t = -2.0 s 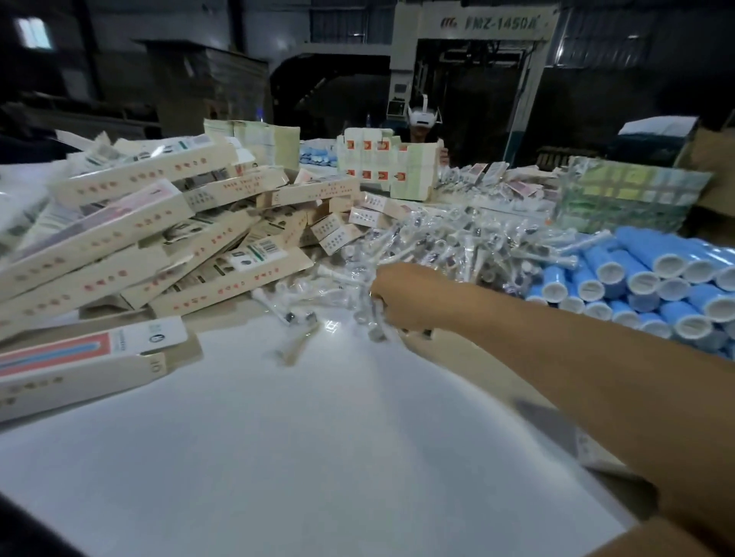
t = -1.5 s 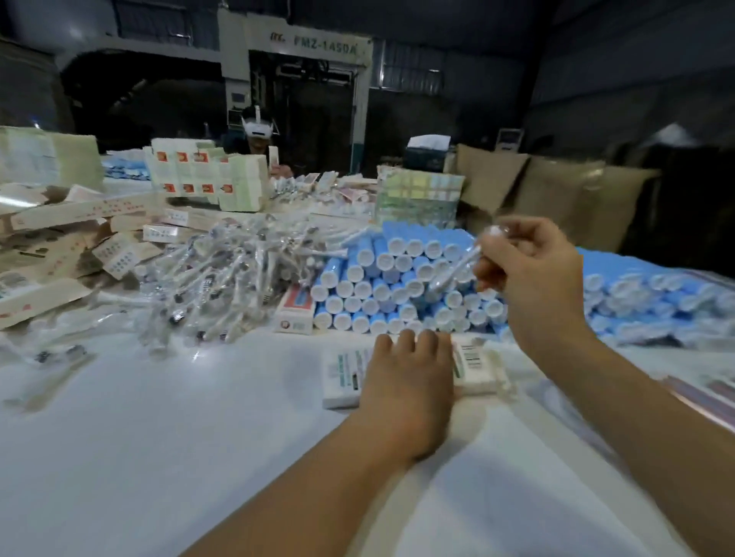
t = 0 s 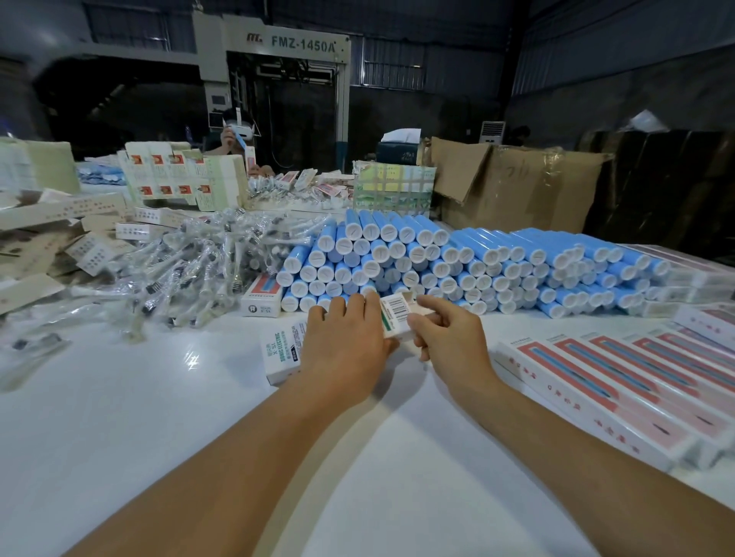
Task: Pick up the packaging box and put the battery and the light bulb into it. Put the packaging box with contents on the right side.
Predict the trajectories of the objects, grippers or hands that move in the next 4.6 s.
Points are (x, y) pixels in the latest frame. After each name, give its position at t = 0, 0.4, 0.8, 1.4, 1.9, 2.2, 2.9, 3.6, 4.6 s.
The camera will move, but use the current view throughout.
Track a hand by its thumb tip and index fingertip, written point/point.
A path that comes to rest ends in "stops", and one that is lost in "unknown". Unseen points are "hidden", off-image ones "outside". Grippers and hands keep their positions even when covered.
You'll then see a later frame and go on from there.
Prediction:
white and pink packaging box: (342, 336) (345, 339) (350, 338) (351, 340) (345, 348) (347, 339) (344, 338) (350, 344) (376, 281)
left hand: (396, 327)/(372, 279) (406, 336)/(382, 294) (409, 331)/(382, 287) (406, 332)/(384, 284) (398, 337)/(384, 295) (402, 331)/(381, 285) (399, 331)/(378, 282) (412, 336)/(386, 285) (391, 244)/(395, 252)
right hand: (410, 316)/(411, 296) (411, 319)/(407, 315) (426, 297)/(428, 290) (410, 317)/(407, 310) (408, 308)/(397, 323) (416, 311)/(399, 304) (417, 318)/(398, 293) (415, 307)/(412, 305) (419, 281)/(408, 270)

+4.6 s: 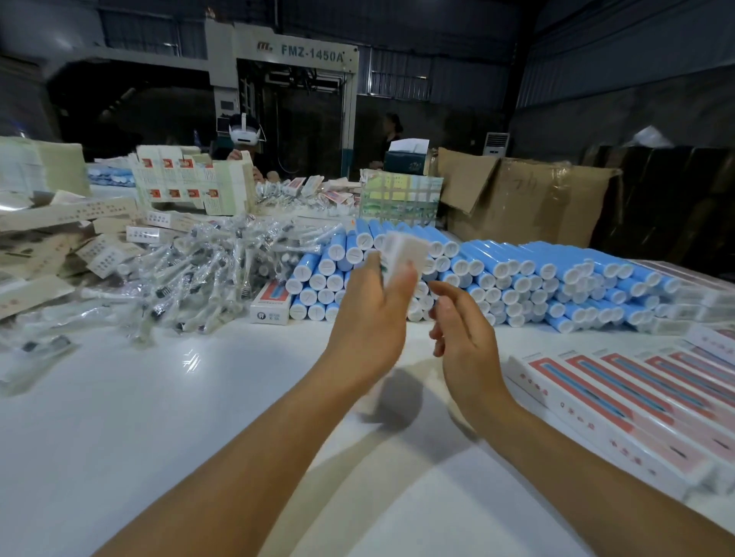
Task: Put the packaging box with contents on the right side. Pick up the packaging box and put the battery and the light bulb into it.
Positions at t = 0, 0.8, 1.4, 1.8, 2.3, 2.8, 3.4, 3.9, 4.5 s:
white and pink packaging box: (393, 293) (412, 303) (605, 409) stops
white and pink packaging box: hidden hidden hidden hidden outside outside hidden hidden (359, 361)
left hand: (407, 256)/(410, 264) (336, 283)/(366, 299) (372, 321)/(382, 333) (404, 366)/(408, 380) unknown
right hand: (433, 294)/(423, 282) (415, 317)/(419, 279) (595, 401)/(591, 371) (451, 335)/(447, 349) unknown

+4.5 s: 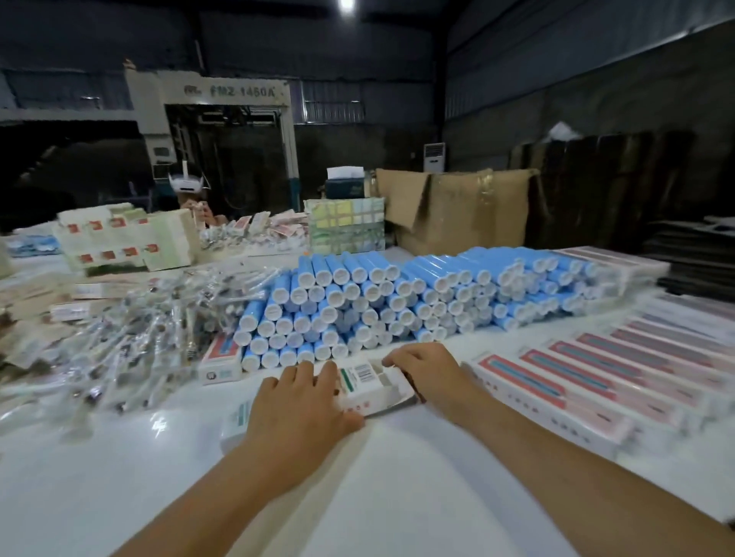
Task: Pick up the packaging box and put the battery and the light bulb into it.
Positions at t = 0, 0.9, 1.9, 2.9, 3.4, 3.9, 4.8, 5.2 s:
white and pink packaging box: (316, 404) (312, 416) (298, 405) (307, 409) (305, 410) (304, 412) (302, 401) (288, 398)
plastic-wrapped white brush head: hidden hidden hidden hidden (53, 425) (220, 282) hidden hidden
left hand: (361, 405)/(334, 367) (350, 412)/(325, 373) (350, 397)/(324, 357) (338, 408)/(315, 367) unknown
right hand: (390, 354)/(381, 370) (288, 258)/(288, 262) (411, 334)/(471, 285) (339, 314)/(327, 333) (74, 417)/(62, 429) (217, 265)/(208, 236) (392, 330)/(373, 353) (374, 363)/(373, 382)

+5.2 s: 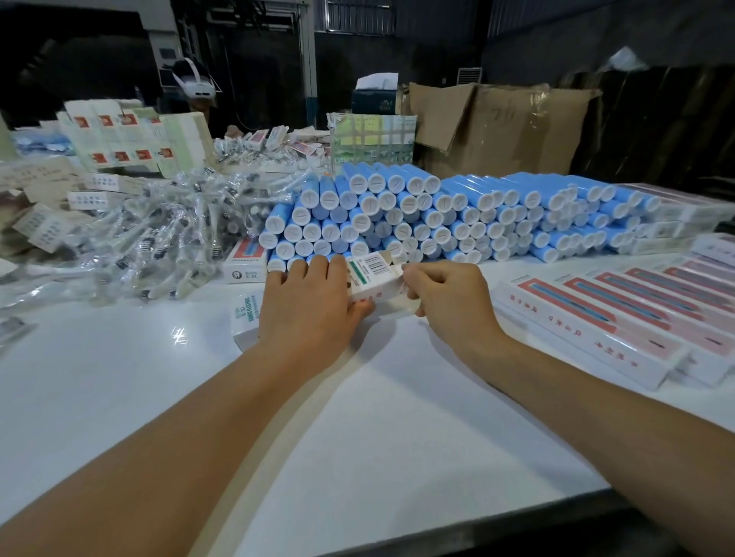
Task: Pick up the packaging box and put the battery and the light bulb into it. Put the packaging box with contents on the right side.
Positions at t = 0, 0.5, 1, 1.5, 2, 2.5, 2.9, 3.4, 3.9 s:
white and pink packaging box: (319, 299) (330, 306) (326, 296) (336, 302) (337, 297) (335, 299) (327, 303) (328, 308) (324, 272)
left hand: (372, 290)/(341, 257) (390, 304)/(360, 260) (381, 287)/(347, 249) (398, 297)/(362, 249) (392, 302)/(355, 249) (390, 300)/(353, 250) (388, 301)/(351, 251) (394, 301)/(359, 254) (289, 213)/(325, 226)
right hand: (412, 272)/(408, 292) (399, 283)/(394, 277) (417, 241)/(437, 237) (404, 263)/(395, 255) (416, 269)/(400, 258) (408, 270)/(384, 260) (401, 273)/(402, 283) (401, 273)/(393, 265) (341, 288)/(346, 236)

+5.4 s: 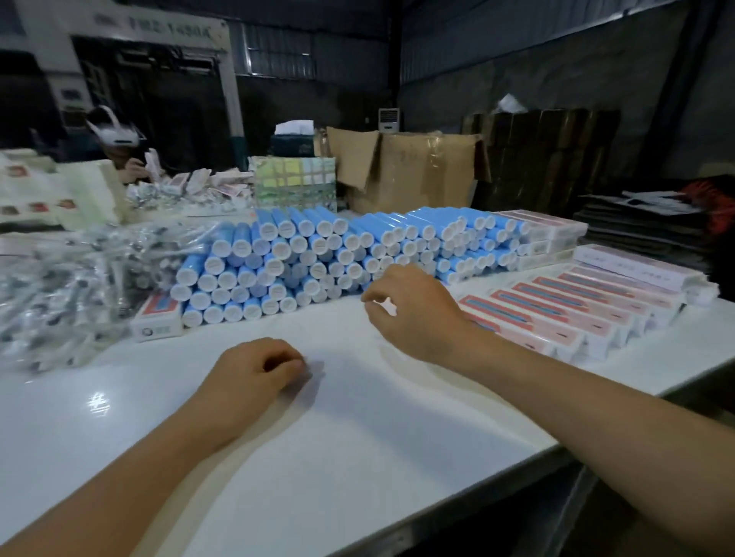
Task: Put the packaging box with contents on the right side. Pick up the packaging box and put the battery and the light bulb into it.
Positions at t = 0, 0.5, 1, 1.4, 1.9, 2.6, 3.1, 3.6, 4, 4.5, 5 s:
white and pink packaging box: hidden hidden outside hidden hidden (240, 328) (227, 331) (260, 353) (270, 355) (278, 356) (272, 354)
right hand: (367, 296)/(362, 298) (298, 341)/(296, 352) unknown

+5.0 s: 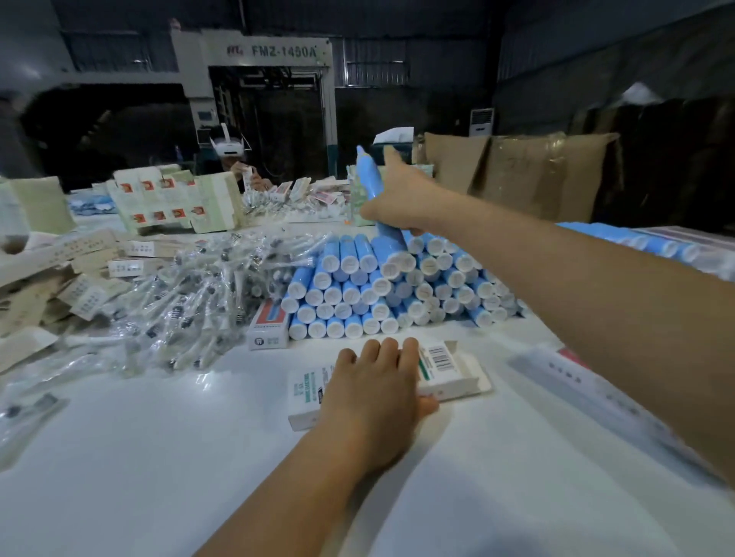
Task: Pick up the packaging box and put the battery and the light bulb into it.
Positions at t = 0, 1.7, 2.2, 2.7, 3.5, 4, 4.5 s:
white and pink packaging box: (379, 384) hidden hidden (392, 380) (379, 372) (368, 360) (368, 362)
plastic-wrapped white brush head: hidden hidden (143, 356) (346, 240) hidden hidden hidden
right hand: (363, 210)/(385, 153) (218, 313)/(220, 323) (178, 351)/(157, 349) (346, 219)/(346, 196) (469, 314)/(471, 321) (479, 320)/(464, 330) (446, 340)/(446, 305)

